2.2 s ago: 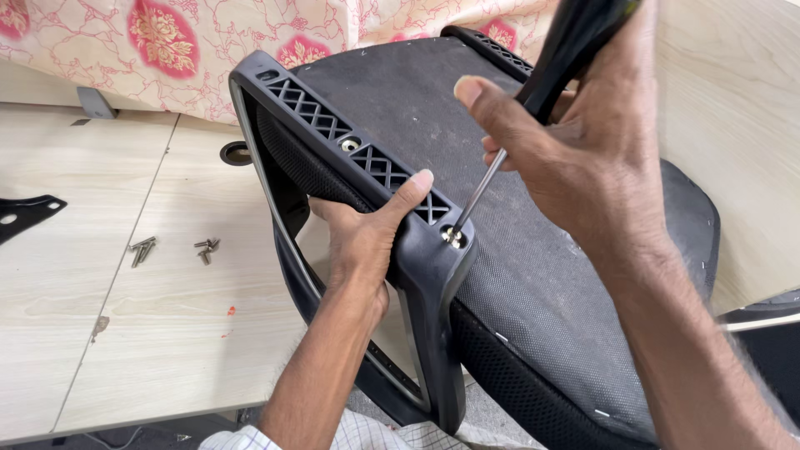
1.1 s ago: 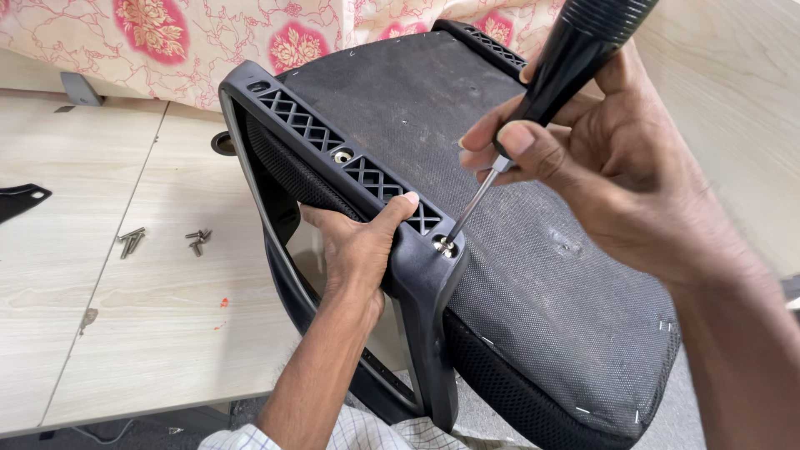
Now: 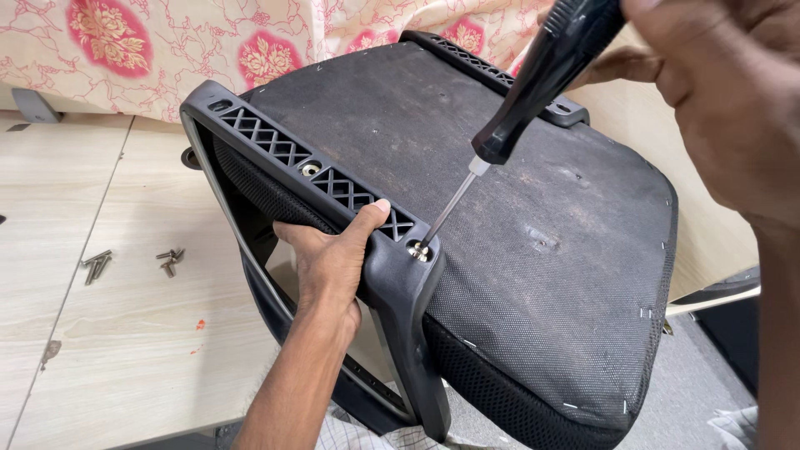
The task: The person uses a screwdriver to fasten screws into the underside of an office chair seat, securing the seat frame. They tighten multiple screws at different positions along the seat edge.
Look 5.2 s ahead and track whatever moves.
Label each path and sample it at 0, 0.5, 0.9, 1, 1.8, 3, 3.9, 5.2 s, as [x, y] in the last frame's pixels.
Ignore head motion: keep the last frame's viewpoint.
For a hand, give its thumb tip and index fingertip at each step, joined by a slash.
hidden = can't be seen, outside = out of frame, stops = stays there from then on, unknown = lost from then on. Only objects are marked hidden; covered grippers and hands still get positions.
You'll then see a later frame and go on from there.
black-handled screwdriver: [519, 106] [515, 105] [503, 113] [504, 115] [494, 111] [505, 110] hidden hidden
black plastic armrest: [319, 220] [319, 218] [319, 220] [319, 219] [317, 221] [320, 221] [333, 232] [327, 225]
silver screw: [419, 251] [418, 249] [416, 250] [415, 250] [414, 250] [417, 250] [437, 258] [437, 258]
left hand: [386, 209]/[274, 217] [385, 212]/[273, 213] [383, 208]/[274, 215] [385, 212]/[278, 210] [382, 207]/[273, 219] [386, 206]/[276, 217] [403, 210]/[294, 219] [88, 258]/[73, 249]
right hand: [652, 17]/[619, 18] [606, 22]/[586, 27] [559, 14]/[555, 21] [544, 6]/[556, 14] outside/[542, 29] [508, 68]/[519, 48] [269, 201]/[273, 68] [287, 231]/[271, 132]

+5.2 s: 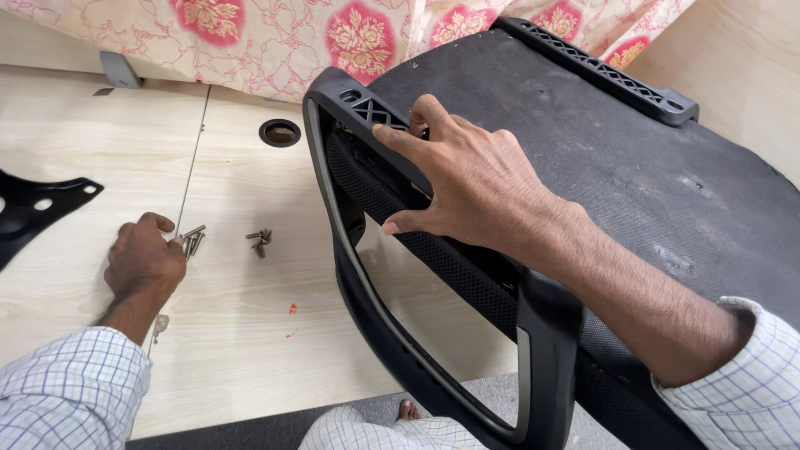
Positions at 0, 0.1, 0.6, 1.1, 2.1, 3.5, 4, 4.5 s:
black-handled screwdriver: hidden hidden hidden hidden [712, 263] [591, 197] [502, 145] [463, 132]
silver screw: [192, 233] [193, 231] [195, 229] [145, 227] [633, 147] [506, 123] [405, 87] [367, 87]
left hand: [182, 243]/[169, 233] [182, 243]/[174, 236] [195, 242]/[183, 246] [174, 209]/[167, 214] [411, 124]/[399, 163] [350, 101]/[361, 114] [371, 115]/[354, 144] [394, 129]/[402, 143]
right hand: [390, 235]/[382, 132] [388, 234]/[380, 131] [391, 223]/[386, 139] [411, 217]/[404, 135] [635, 159]/[628, 167] [504, 122]/[504, 133] [413, 92]/[419, 74] [368, 88]/[374, 70]

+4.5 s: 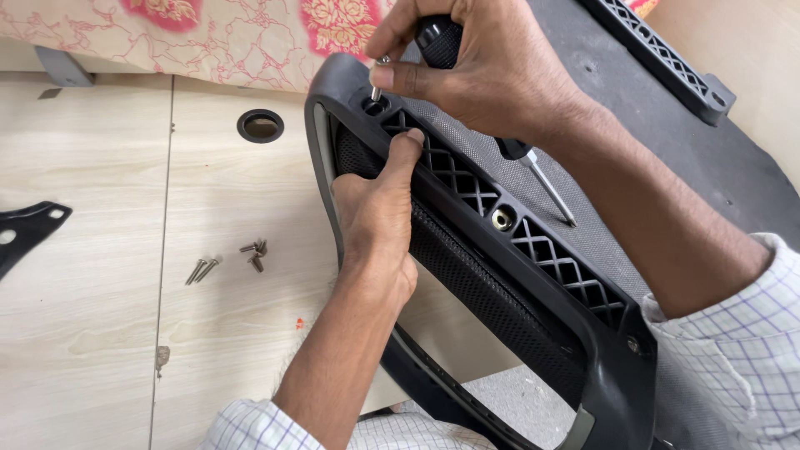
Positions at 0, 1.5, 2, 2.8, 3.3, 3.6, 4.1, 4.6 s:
black-handled screwdriver: [508, 140] [489, 117] [524, 138] [442, 89] [501, 157] [422, 123] [418, 118] [489, 137]
black plastic armrest: [481, 256] [495, 252] [505, 261] [507, 269] [489, 275] [488, 274] stops
silver screw: [379, 82] hidden [386, 112] [392, 117] [369, 135] [371, 138] [373, 143] hidden
left hand: [415, 134]/[423, 144] [427, 143]/[402, 169] [429, 144]/[412, 164] [462, 142]/[383, 184] [439, 162]/[365, 198] [436, 160]/[367, 196] [435, 157]/[391, 184] [432, 162]/[383, 191]
right hand: [381, 83]/[388, 58] [389, 122]/[381, 99] [403, 128]/[391, 100] [392, 146]/[409, 112] [389, 147]/[358, 105] [385, 148]/[374, 131] [374, 158]/[362, 135] [348, 153]/[380, 70]

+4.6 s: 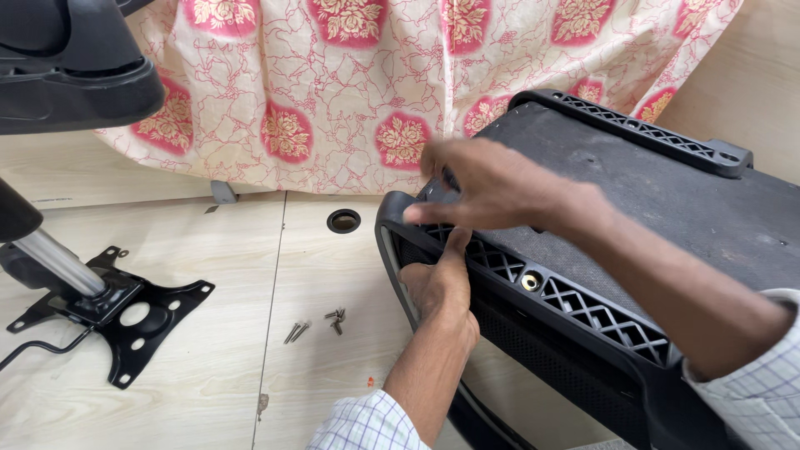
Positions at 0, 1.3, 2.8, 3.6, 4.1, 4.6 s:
black-handled screwdriver: [500, 207] [440, 90] [434, 87] [442, 98] stops
right hand: [405, 224]/[424, 172] [421, 68]/outside [407, 56]/outside [434, 24]/[446, 11] [449, 34]/[459, 40] [456, 23]/[462, 37]

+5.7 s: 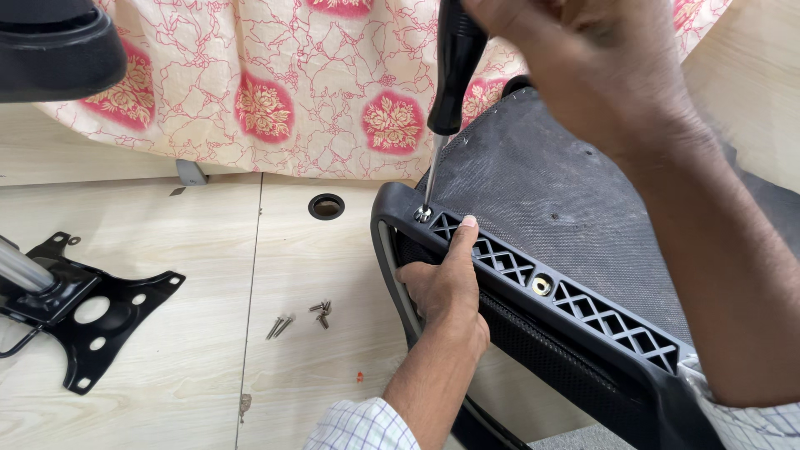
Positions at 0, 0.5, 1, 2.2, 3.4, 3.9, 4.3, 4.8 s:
black-handled screwdriver: hidden [457, 90] hidden [453, 87] hidden hidden hidden [465, 108]

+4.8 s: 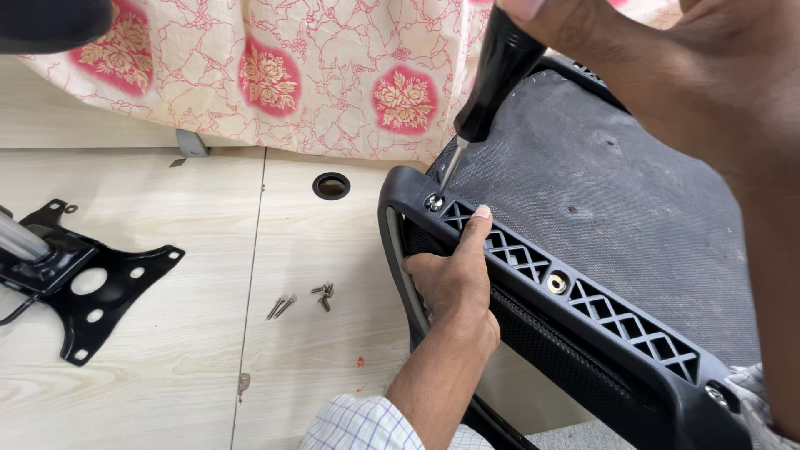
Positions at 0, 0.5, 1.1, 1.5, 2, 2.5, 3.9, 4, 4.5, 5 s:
black-handled screwdriver: [489, 94] [495, 92] [496, 88] [492, 87] [506, 89] [495, 89] [499, 84] [500, 87] stops
right hand: [556, 18]/[558, 6] [553, 29]/[558, 12] [552, 23]/outside [549, 28]/[555, 3] [556, 13]/outside [523, 14]/outside [538, 1]/[535, 6] [539, 12]/outside [515, 34]/[545, 1] [529, 21]/outside

